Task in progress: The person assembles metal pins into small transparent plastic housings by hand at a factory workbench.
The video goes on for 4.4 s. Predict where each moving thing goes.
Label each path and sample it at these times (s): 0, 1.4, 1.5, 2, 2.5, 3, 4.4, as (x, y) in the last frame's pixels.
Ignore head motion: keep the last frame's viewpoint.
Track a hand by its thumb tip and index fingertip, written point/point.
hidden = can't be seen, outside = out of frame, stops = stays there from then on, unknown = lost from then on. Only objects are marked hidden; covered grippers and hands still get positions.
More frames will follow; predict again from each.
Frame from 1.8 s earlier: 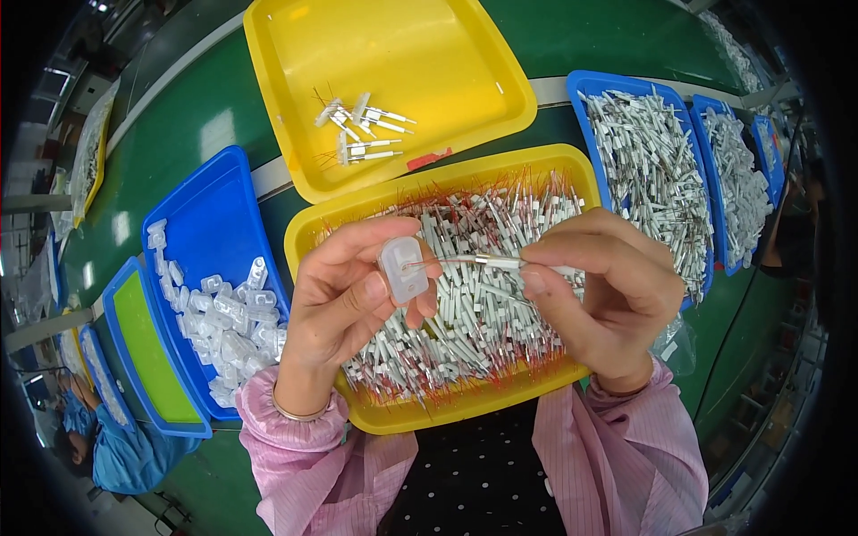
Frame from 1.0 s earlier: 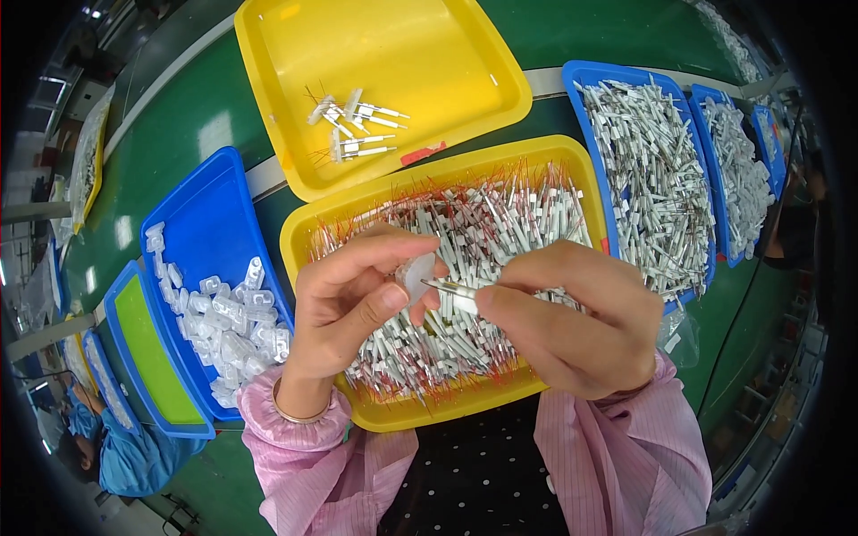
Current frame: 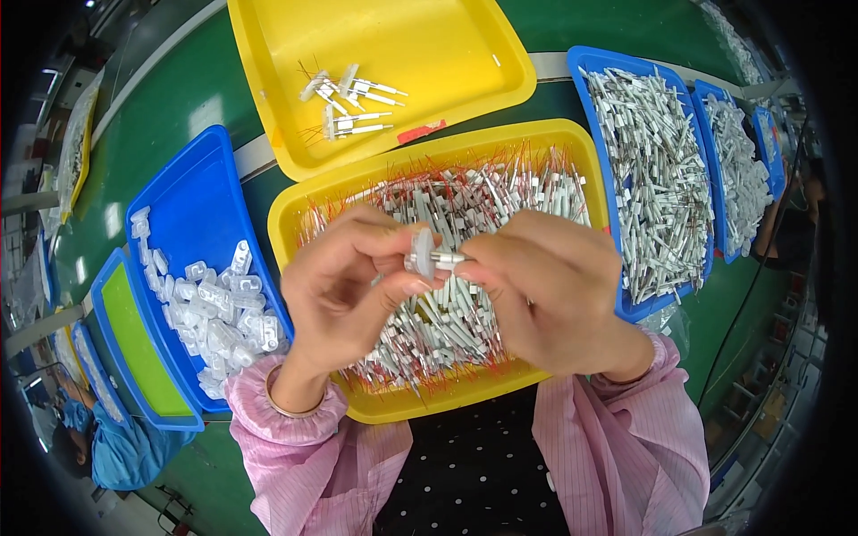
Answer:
clear plastic housing: (422, 253) (382, 231) (381, 232) (385, 229) (394, 240) (411, 240) (349, 115)
white-sleeved metal pin: (452, 260) (429, 243) (427, 241) (450, 242) (459, 257) (474, 237) hidden
white-sleeved metal pin with red wire: hidden (498, 244) (500, 246) (472, 293) (459, 281) (479, 255) hidden
left hand: (423, 272)/(418, 231) (367, 260)/(394, 201) (365, 259)/(393, 199) (375, 257)/(393, 202) (386, 269)/(400, 209) (410, 267)/(411, 213) (189, 235)/(192, 230)
right hand: (485, 263)/(480, 248) (530, 257)/(534, 236) (530, 262)/(532, 240) (503, 317)/(502, 315) (501, 312)/(493, 295) (477, 260)/(481, 243) (650, 162)/(655, 154)

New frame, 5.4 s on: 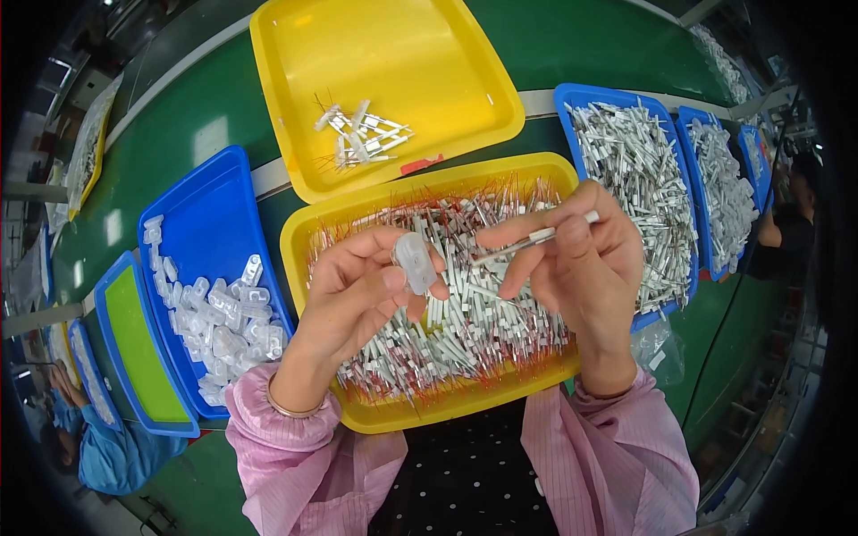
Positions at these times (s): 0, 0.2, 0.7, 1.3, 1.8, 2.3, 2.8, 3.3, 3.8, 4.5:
clear plastic housing: (414, 263) (416, 276) (413, 288) (410, 293) (416, 295) (419, 291) (427, 292) (431, 296) (430, 305) (398, 258)
white-sleeved metal pin: (543, 234) (530, 287) (505, 286) (497, 295) (489, 308) (473, 298) (463, 287) (453, 294) (453, 299) (448, 258)
left hand: (400, 269)/(420, 239) (392, 276)/(425, 241) (390, 289)/(429, 239) (385, 294)/(426, 244) (392, 301)/(428, 250) (412, 300)/(434, 249) (422, 310)/(434, 251) (432, 313)/(432, 265) (439, 318)/(437, 276) (392, 266)/(404, 231)
right hand: (554, 223)/(541, 209) (548, 270)/(545, 262) (530, 283)/(531, 261) (523, 296)/(526, 282) (522, 332)/(520, 304) (514, 327)/(509, 292) (487, 301)/(480, 273) (482, 300)/(473, 274) (482, 297)/(478, 287) (487, 358)/(484, 346)

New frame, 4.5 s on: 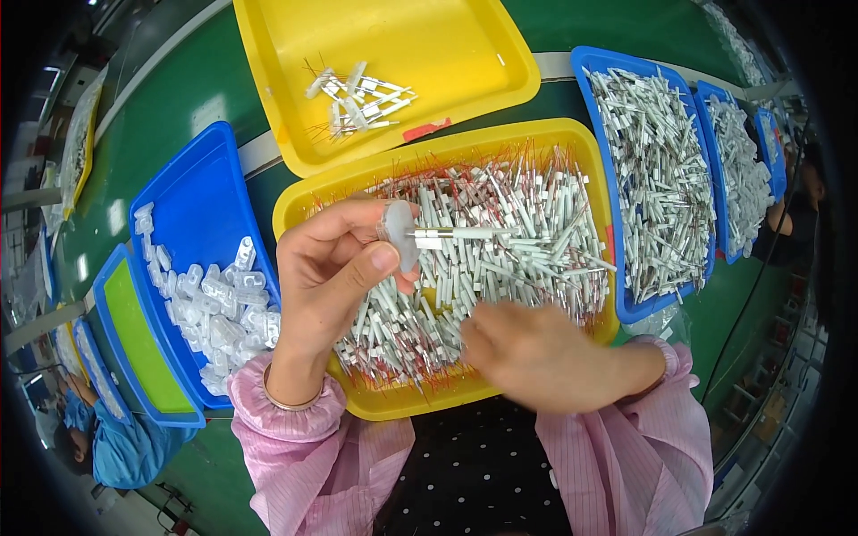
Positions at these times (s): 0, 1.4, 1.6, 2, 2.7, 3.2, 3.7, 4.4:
clear plastic housing: (399, 236) (389, 249) (399, 250) (409, 258) (421, 259) (300, 91) (298, 100) (298, 100)
white-sleeved metal pin: (456, 234) (451, 261) (464, 257) (477, 265) (488, 262) (326, 76) stops
white-sleeved metal pin with red wire: hidden (513, 269) (489, 283) (494, 277) (493, 281) (332, 83) (325, 85) (325, 85)
left hand: (391, 251)/(405, 208) (372, 274)/(404, 214) (394, 282)/(406, 220) (417, 296)/(416, 233) (431, 292)/(417, 240) (306, 97)/(291, 96) (185, 281)/(179, 265) (328, 229)/(346, 166)
right hand: (499, 343)/(496, 329) (522, 279)/(521, 251) (521, 299)/(522, 275) (486, 289)/(487, 264) (463, 285)/(461, 272) (657, 170)/(663, 153) (646, 183)/(651, 171) (695, 179)/(700, 183)

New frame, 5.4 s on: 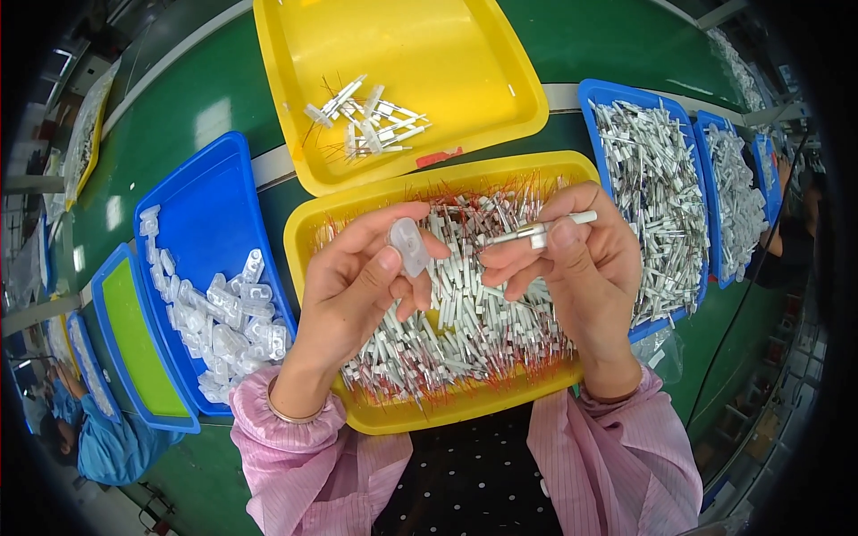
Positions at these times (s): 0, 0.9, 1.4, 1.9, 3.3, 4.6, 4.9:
clear plastic housing: (409, 247) (414, 276) (421, 280) (432, 284) (375, 221) (398, 268) (397, 267)
white-sleeved metal pin: (540, 230) (489, 294) (479, 292) (463, 285) (429, 209) (464, 281) (464, 277)
white-sleeved metal pin with red wire: hidden hidden hidden hidden hidden (529, 289) (520, 309)
left hand: (394, 248)/(423, 205) (391, 284)/(425, 233) (410, 295)/(433, 244) (428, 308)/(432, 260) (379, 251)/(364, 212) (405, 303)/(397, 231) (406, 302)/(397, 230)
right hand: (563, 218)/(537, 221) (524, 302)/(521, 287) (516, 304)/(513, 292) (489, 284)/(488, 272) (416, 324)/(433, 327) (505, 299)/(518, 283) (497, 310)/(515, 295)

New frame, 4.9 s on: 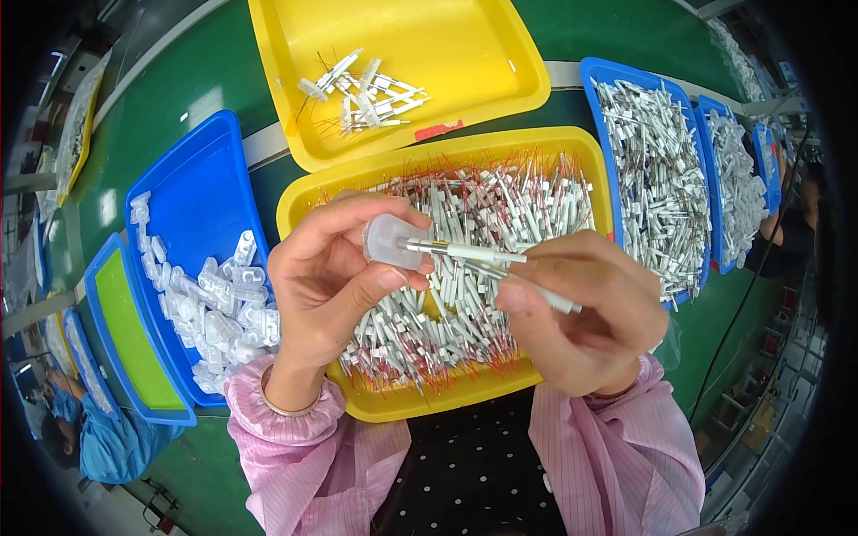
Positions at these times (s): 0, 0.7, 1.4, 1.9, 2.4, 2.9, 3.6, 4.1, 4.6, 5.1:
clear plastic housing: (312, 90) (312, 90) (312, 90) (307, 86) (302, 82) (455, 240) (447, 240) (426, 207) (372, 145) hidden
white-sleeved metal pin: (339, 67) (339, 67) (339, 67) (334, 61) (330, 55) (505, 240) (478, 238) (490, 199) (417, 134) hidden
white-sleeved metal pin with red wire: hidden hidden hidden hidden (337, 63) (484, 251) (465, 249) (491, 222) (417, 147) hidden
clear plastic housing: (395, 241) (403, 245) (422, 257) (362, 105) (369, 113) (369, 113) (369, 113) (369, 113) (369, 113) hidden
white-sleeved metal pin: (466, 252) (477, 252) (488, 265) (394, 110) (408, 124) (408, 124) (408, 124) (408, 124) (408, 124) hidden
white-sleeved metal pin with red wire: (526, 285) (493, 273) (488, 275) (391, 121) (402, 133) (402, 133) (402, 133) (402, 133) (402, 133) hidden
left hand: (406, 278)/(396, 200) (409, 285)/(407, 211) (428, 287)/(416, 234) (351, 94)/(329, 81) (320, 98)/(291, 62) (453, 276)/(446, 191) (440, 269)/(436, 222) (408, 230)/(413, 177) (345, 156)/(357, 127) (338, 105)/(337, 59)
right hand: (504, 284)/(524, 267) (480, 286)/(477, 260) (470, 268)/(470, 255) (535, 227)/(532, 194) (518, 237)/(512, 220) (501, 254)/(498, 226) (491, 242)/(493, 234) (474, 236)/(485, 213) (505, 211)/(500, 187) (645, 230)/(637, 212)

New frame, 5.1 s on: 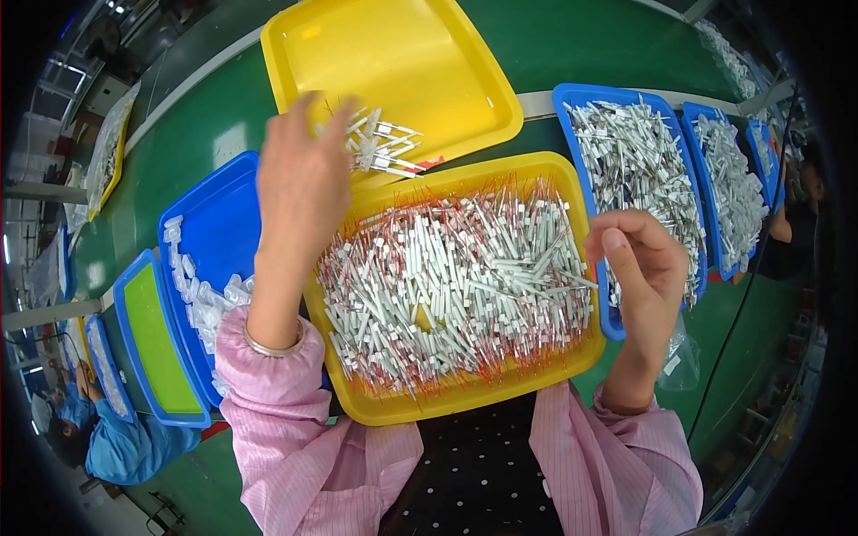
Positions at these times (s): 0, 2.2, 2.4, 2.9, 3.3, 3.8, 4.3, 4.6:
clear plastic housing: hidden (409, 230) (392, 228) (387, 225) (389, 222) (388, 227) (395, 242) (417, 257)
white-sleeved metal pin: hidden (542, 206) (478, 225) (454, 243) (457, 240) (456, 239) (450, 256) (449, 257)
left hand: (339, 146)/(336, 108) (412, 242)/(415, 189) (392, 241)/(394, 192) (355, 226)/(375, 208) (367, 238)/(372, 210) (373, 249)/(378, 190) (391, 272)/(393, 209) (419, 287)/(413, 227)
right hand: (606, 234)/(597, 219) (567, 228)/(573, 187) (497, 241)/(491, 205) (485, 257)/(479, 233) (491, 258)/(487, 229) (491, 260)/(493, 230) (489, 271)/(482, 247) (476, 260)/(475, 247)

